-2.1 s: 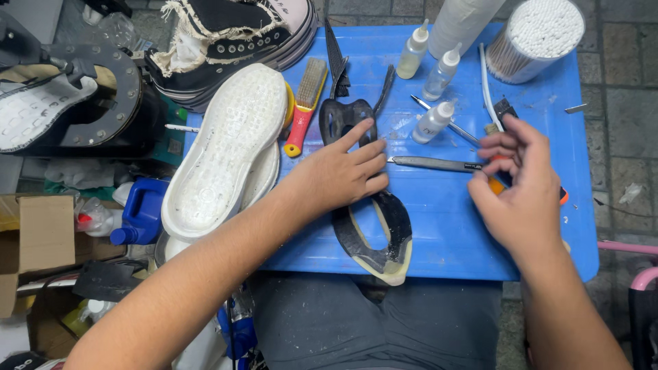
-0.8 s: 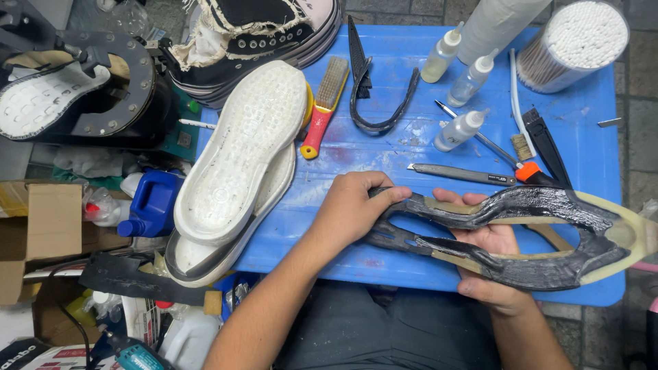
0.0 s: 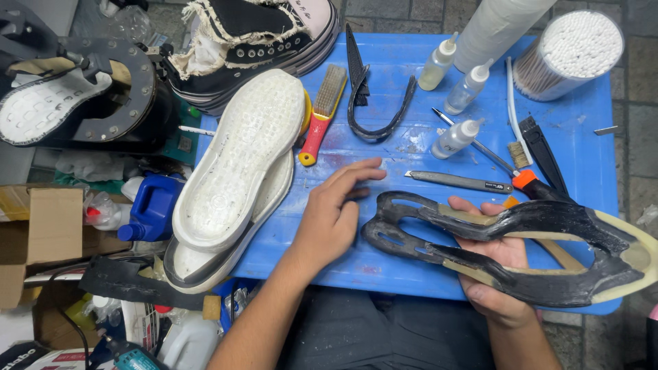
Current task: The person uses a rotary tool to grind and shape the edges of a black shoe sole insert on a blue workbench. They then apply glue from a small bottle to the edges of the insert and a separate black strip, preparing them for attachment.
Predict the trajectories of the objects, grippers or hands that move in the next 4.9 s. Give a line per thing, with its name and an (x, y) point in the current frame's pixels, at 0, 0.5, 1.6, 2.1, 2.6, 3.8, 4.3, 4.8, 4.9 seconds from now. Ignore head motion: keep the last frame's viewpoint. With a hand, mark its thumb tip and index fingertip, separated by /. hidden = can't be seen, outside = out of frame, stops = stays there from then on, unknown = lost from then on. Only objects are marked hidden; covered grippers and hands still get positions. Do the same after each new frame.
black sole insert with beige tip: (509, 247) (514, 238) outside outside outside hidden hidden hidden hidden
black U-shaped strip: (374, 136) (374, 136) (374, 136) (374, 136) (374, 136) (374, 136) (385, 138) (384, 176) (385, 176)
left hand: (356, 211)/(391, 175) (381, 232)/(369, 223) (304, 188)/(309, 182) unknown
right hand: (472, 291)/(486, 202) (492, 268)/(494, 193) outside outside outside (398, 253)/(396, 235) (404, 197)/(398, 172) (408, 202)/(397, 197) (411, 204)/(400, 201)

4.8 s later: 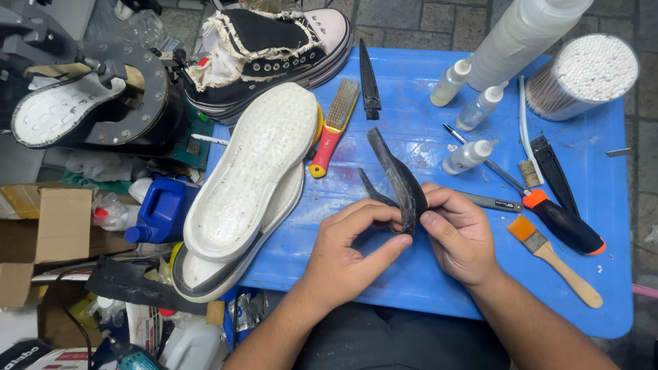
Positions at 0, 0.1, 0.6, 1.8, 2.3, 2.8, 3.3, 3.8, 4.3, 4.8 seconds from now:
black U-shaped strip: (403, 190) (404, 191) (410, 225) (399, 173) (390, 169) (391, 173) (393, 182) (388, 194) (385, 196) (390, 207)
large white squeeze bottle: (522, 37) (522, 37) (522, 37) (522, 37) (522, 37) (522, 37) (522, 37) (520, 30) (572, 20) (548, 123)
left hand: (407, 245)/(403, 220) (406, 245)/(403, 221) (325, 199)/(320, 186) (392, 155)/(391, 140) (378, 147)/(383, 147) (378, 151)/(373, 156) (376, 163)/(373, 163) (379, 168)/(379, 168) (379, 164)/(383, 161) (380, 178)/(392, 177)
right hand: (426, 218)/(415, 212) (429, 219)/(418, 216) (452, 209)/(439, 225) (585, 0)/outside (591, 1)/outside outside (592, 40)/(588, 14) (585, 8)/(513, 19) outside/(563, 11) (547, 155)/(568, 99)

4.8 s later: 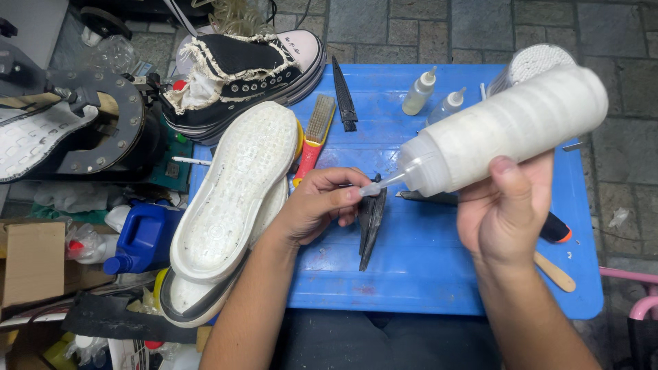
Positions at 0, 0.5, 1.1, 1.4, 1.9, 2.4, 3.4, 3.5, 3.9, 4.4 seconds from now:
black U-shaped strip: (370, 220) (378, 204) (376, 194) (375, 195) (375, 196) (377, 204) (377, 207) (378, 207) (379, 211) (378, 218)
large white squeeze bottle: (504, 132) (516, 195) (500, 201) (494, 202) (495, 202) (501, 195) (506, 190) (506, 191) (512, 184) (515, 176)
left hand: (357, 193)/(369, 190) (366, 185)/(374, 174) (360, 179)/(358, 177) (361, 179)/(358, 173) (361, 179)/(358, 172) (365, 187)/(363, 175) (367, 191)/(361, 179) (367, 191)/(361, 179) (368, 194)/(361, 183) (370, 200)/(365, 188)
right hand: (506, 162)/(519, 109) (508, 223)/(529, 168) (476, 233)/(505, 180) (467, 233)/(506, 176) (465, 234)/(512, 178) (470, 226)/(517, 175) (479, 220)/(524, 173) (479, 220)/(525, 174) (487, 213)/(529, 178) (493, 202)/(537, 170)

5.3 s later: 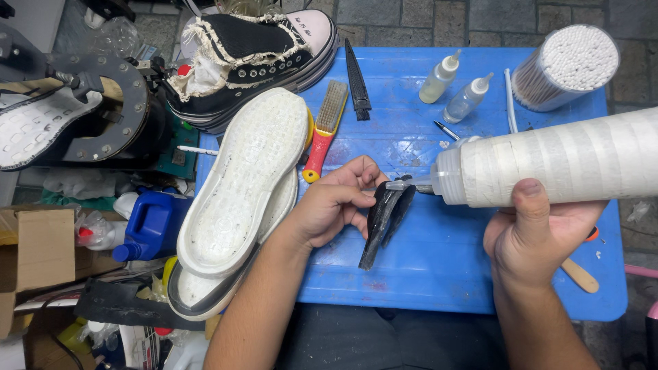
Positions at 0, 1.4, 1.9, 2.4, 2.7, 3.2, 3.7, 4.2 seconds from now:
black U-shaped strip: (386, 216) (366, 189) (369, 189) (370, 188) (373, 189) (374, 180) (374, 169) (371, 167)
large white squeeze bottle: (550, 161) (617, 104) (543, 80) (543, 81) (529, 88) stops
black flat brush: (531, 137) (531, 137) (531, 137) (531, 137) (531, 137) (551, 160) (462, 214) (471, 203)
left hand: (372, 197)/(368, 182) (349, 177)/(362, 148) (355, 172)/(356, 150) (357, 171)/(352, 159) (357, 172)/(353, 159) (358, 164)/(351, 155) (356, 159)/(349, 151) (353, 159)/(344, 149)
right hand: (527, 182)/(578, 153) outside/(549, 92) (580, 81)/(472, 95) (571, 84)/(466, 95) (605, 133)/(565, 136) (547, 165)/(567, 153) (470, 218)/(494, 193) (464, 203)/(473, 198)

